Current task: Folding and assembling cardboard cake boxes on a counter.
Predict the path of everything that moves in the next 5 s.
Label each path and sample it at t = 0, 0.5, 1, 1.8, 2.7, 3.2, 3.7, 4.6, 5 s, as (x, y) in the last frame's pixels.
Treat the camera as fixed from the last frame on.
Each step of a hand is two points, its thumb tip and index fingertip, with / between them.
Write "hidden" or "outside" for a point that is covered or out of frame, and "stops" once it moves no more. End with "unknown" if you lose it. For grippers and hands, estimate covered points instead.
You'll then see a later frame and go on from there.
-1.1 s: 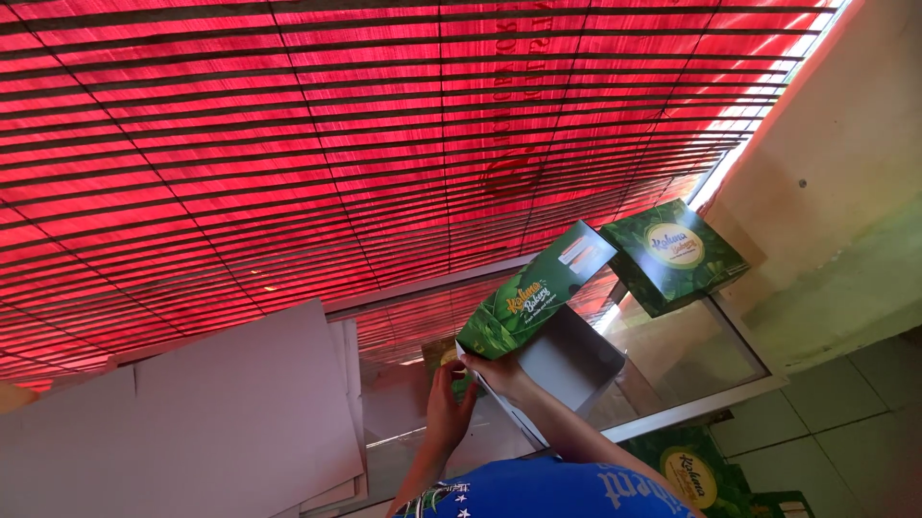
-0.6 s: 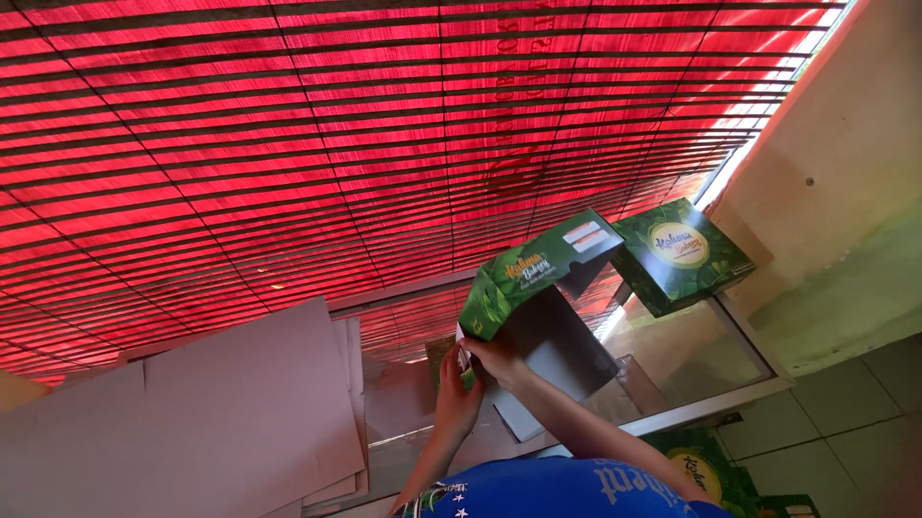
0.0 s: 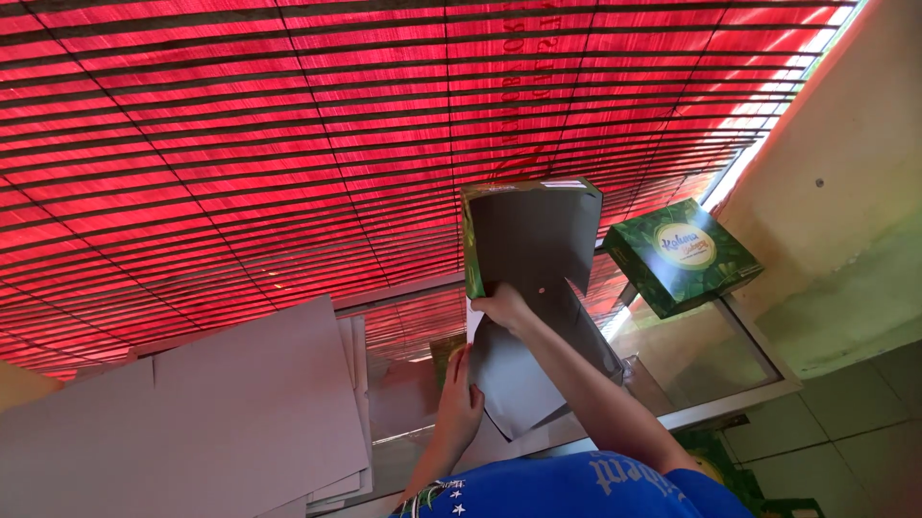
open green cardboard cake box: (537, 298) (547, 299) (552, 300) (537, 313) (540, 330) (541, 333) (544, 336) stops
left hand: (474, 390)/(468, 345) (473, 388)/(473, 348) (470, 392)/(466, 346) (469, 337)/(474, 346) (458, 357)/(460, 360) (456, 361)/(465, 360) (463, 356)/(469, 360) stops
right hand: (474, 306)/(478, 301) (490, 297)/(492, 289) (499, 297)/(502, 288) (476, 324)/(487, 321) (478, 365)/(489, 358) (475, 365)/(477, 356) (476, 378)/(474, 364) (485, 357)/(479, 352) (484, 358)/(477, 356)

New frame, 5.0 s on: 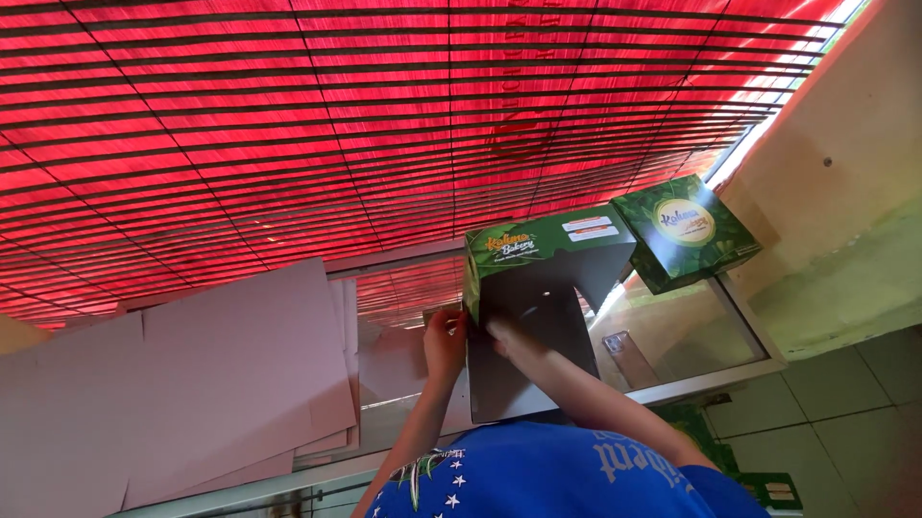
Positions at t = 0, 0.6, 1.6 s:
open green cardboard cake box: (539, 302) (539, 299) (494, 286)
left hand: (463, 316)/(461, 314) (463, 316)/(460, 312) (444, 292)/(432, 271)
right hand: (482, 318)/(475, 316) (485, 329)/(480, 319) (543, 287)/(549, 284)

